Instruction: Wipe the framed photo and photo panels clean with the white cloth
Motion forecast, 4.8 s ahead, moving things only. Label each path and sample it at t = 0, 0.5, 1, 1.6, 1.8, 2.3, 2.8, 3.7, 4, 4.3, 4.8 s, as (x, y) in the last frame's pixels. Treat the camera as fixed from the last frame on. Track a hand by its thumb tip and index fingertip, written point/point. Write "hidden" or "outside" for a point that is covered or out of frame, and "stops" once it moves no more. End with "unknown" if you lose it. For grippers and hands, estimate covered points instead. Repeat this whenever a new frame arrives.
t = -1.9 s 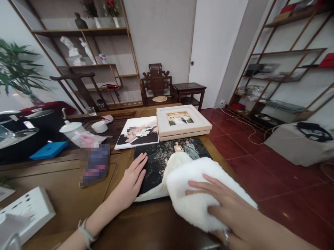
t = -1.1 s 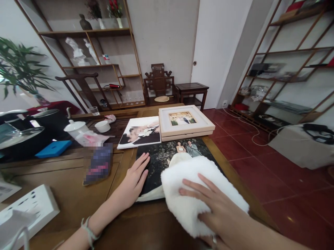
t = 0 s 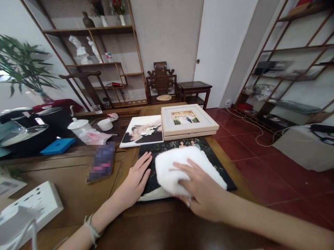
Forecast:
fluffy white cloth: (187, 170) (185, 171) (178, 159) (190, 202) (190, 178) (172, 193) (170, 151) (204, 157) (211, 184) (198, 147) (218, 198)
right hand: (178, 195)/(173, 188) (175, 201)/(170, 194) (166, 175)/(163, 170) (178, 241)/(179, 237) (180, 204)/(174, 199) (171, 239)/(159, 224) (157, 153)/(159, 159) (198, 173)/(195, 172) (213, 219)/(213, 216) (192, 156)/(188, 155) (221, 231)/(220, 238)

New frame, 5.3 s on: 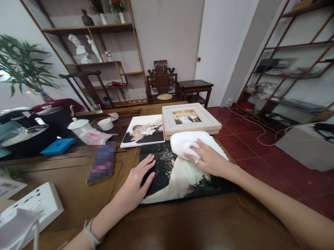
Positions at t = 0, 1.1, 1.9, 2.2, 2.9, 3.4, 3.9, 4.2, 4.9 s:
fluffy white cloth: (196, 147) (188, 164) (179, 151) (197, 202) (174, 195) (187, 156) (177, 150) (205, 149) (203, 148)
left hand: (154, 173)/(157, 163) (153, 173)/(157, 163) (153, 173)/(156, 159) (152, 172)/(156, 159) (147, 168)/(152, 155) (154, 174)/(159, 164) stops
right hand: (186, 156)/(183, 155) (180, 185)/(175, 180) (164, 162)/(161, 158) (182, 224)/(176, 223) (172, 243)/(158, 225) (176, 156)/(180, 165) (170, 148)/(170, 153) (203, 156)/(206, 161) (199, 155)/(197, 155)

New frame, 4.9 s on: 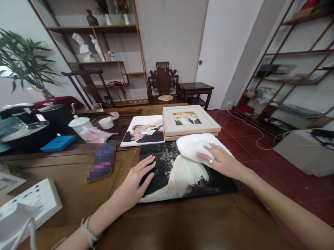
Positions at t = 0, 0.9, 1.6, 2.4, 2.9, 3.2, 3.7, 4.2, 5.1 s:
fluffy white cloth: (202, 149) (199, 148) (198, 169) (195, 192) (183, 157) (196, 203) (175, 149) (199, 177) (187, 160)
right hand: (198, 156)/(196, 157) (194, 153)/(193, 153) (192, 188)/(188, 187) (190, 220)/(182, 218) (171, 168)/(168, 165) (189, 226)/(180, 230) (163, 155)/(161, 156) (190, 196)/(186, 197) (179, 161)/(182, 169)

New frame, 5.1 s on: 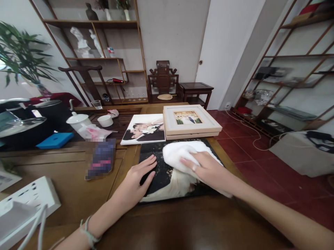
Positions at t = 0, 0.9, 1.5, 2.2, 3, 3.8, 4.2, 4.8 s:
fluffy white cloth: (190, 158) (210, 149) (207, 154) (220, 194) (208, 196) (196, 184) (186, 164) (197, 202)
right hand: (182, 159)/(184, 168) (206, 154)/(210, 162) (204, 164)/(203, 166) (222, 224)/(220, 227) (205, 222)/(201, 227) (186, 209)/(179, 205) (174, 179)/(171, 177) (189, 226)/(183, 230)

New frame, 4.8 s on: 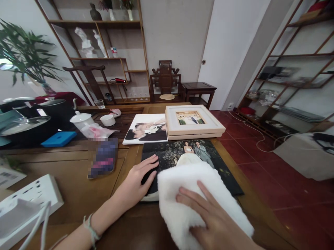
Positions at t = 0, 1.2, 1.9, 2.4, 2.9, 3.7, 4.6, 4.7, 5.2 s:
fluffy white cloth: (199, 204) (193, 158) (198, 151) (203, 198) (188, 152) (198, 149) (207, 151) (210, 155) (222, 164)
right hand: (192, 228)/(185, 233) (184, 158)/(186, 165) (192, 151)/(193, 157) (199, 229)/(186, 224) (176, 165)/(173, 161) (190, 159)/(186, 157) (202, 159)/(203, 163) (205, 166)/(204, 169) (221, 175)/(217, 175)

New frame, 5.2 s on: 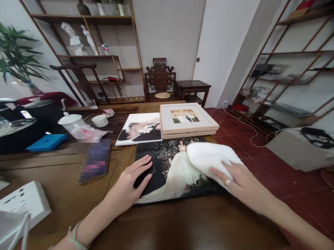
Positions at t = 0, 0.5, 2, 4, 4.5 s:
fluffy white cloth: (215, 162) (187, 166) (193, 169) hidden (326, 153)
large dark wedding photo panel: (182, 167) (182, 167) (179, 176) (279, 99) (190, 161)
left hand: (151, 175)/(155, 165) (150, 176)/(154, 165) (127, 153)/(128, 146) (170, 159)/(173, 155) (144, 152)/(146, 154)
right hand: (215, 173)/(211, 173) (182, 188)/(178, 186) (184, 190)/(179, 188) unknown

